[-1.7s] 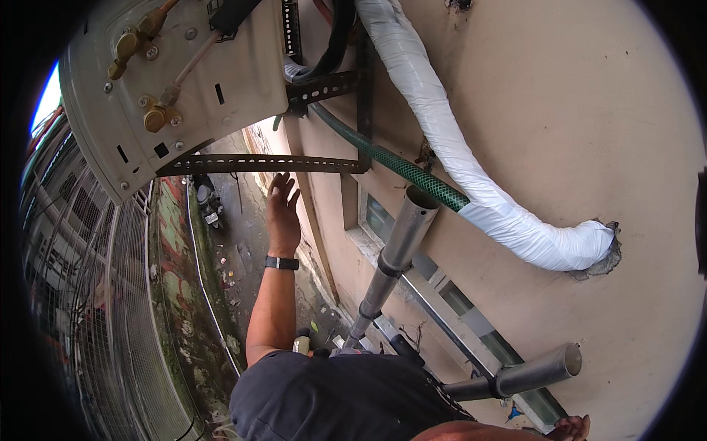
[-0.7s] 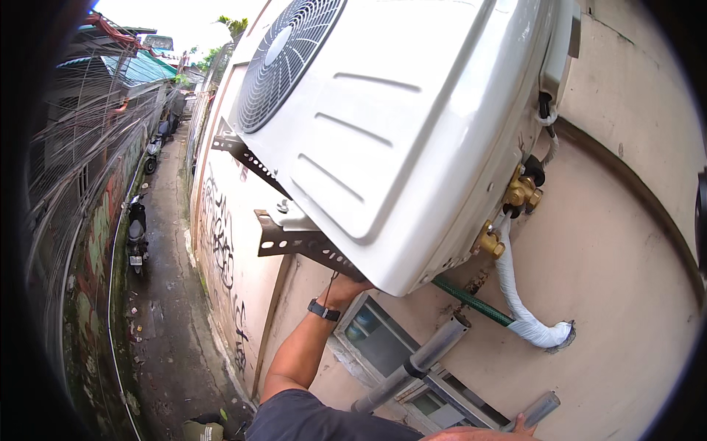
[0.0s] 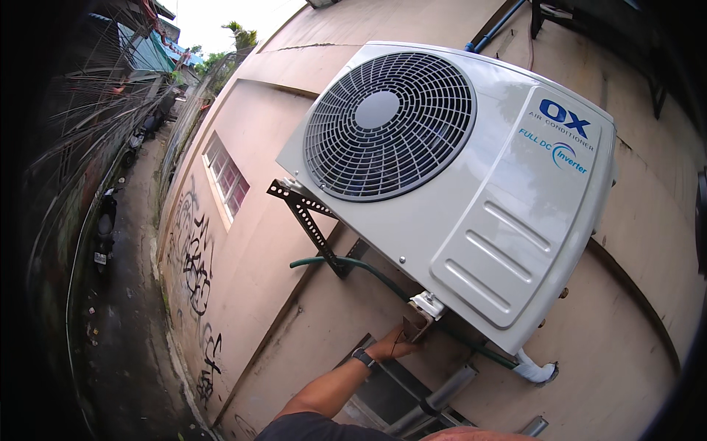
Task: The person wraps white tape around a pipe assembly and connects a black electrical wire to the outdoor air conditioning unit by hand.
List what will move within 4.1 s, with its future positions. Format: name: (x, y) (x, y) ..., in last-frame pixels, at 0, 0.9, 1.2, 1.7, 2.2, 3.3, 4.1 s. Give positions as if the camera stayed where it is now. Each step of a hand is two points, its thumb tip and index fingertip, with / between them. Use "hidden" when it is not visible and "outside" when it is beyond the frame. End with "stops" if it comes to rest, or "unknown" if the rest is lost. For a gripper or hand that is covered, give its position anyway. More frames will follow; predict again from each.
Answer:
left hand: (426, 346)/(429, 327) (397, 341)/(398, 334) (397, 344)/(394, 333) (399, 338)/(396, 329) (377, 355)/(361, 336) (498, 340)/(523, 305) outside/(546, 437)
right hand: (513, 439)/(522, 435) outside outside (523, 437)/(527, 435) (524, 439)/(529, 431) (529, 439)/(534, 431) (533, 439)/(533, 428)

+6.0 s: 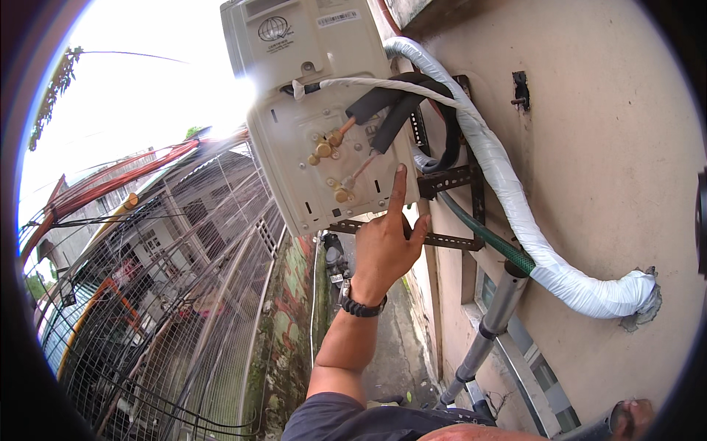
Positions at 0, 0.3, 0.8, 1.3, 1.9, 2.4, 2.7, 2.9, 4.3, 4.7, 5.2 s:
left hand: (422, 219)/(384, 169) (413, 229)/(363, 188) (403, 228)/(366, 183) (238, 154)/(247, 143) (283, 140)/(290, 136) (245, 133)/(244, 126) (279, 107)/(274, 83) (295, 104)/(293, 83) (406, 253)/(388, 216) (414, 210)/(361, 172) (411, 213)/(357, 173)
right hand: (617, 413)/(626, 403) (616, 412)/(626, 399) (612, 422)/(626, 399) (612, 417)/(625, 394) (607, 416)/(624, 393) (606, 417)/(626, 393) (606, 417)/(626, 393) (605, 417)/(626, 392) (605, 425)/(628, 397) stops

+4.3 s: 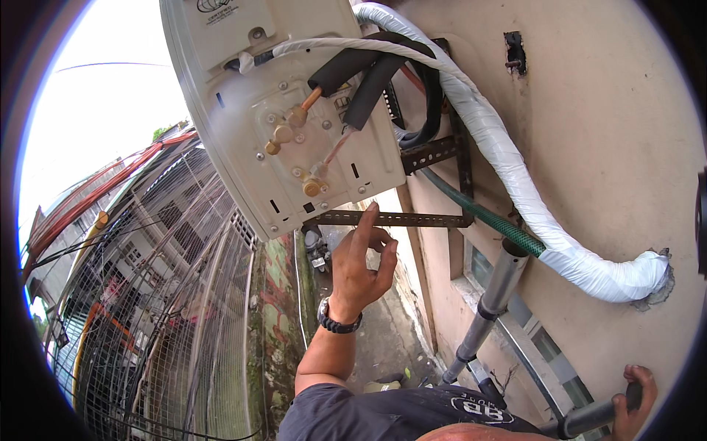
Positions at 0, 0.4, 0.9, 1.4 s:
left hand: (394, 243)/(371, 203) (399, 193)/(333, 154) (396, 196)/(328, 156) (406, 203)/(338, 163)

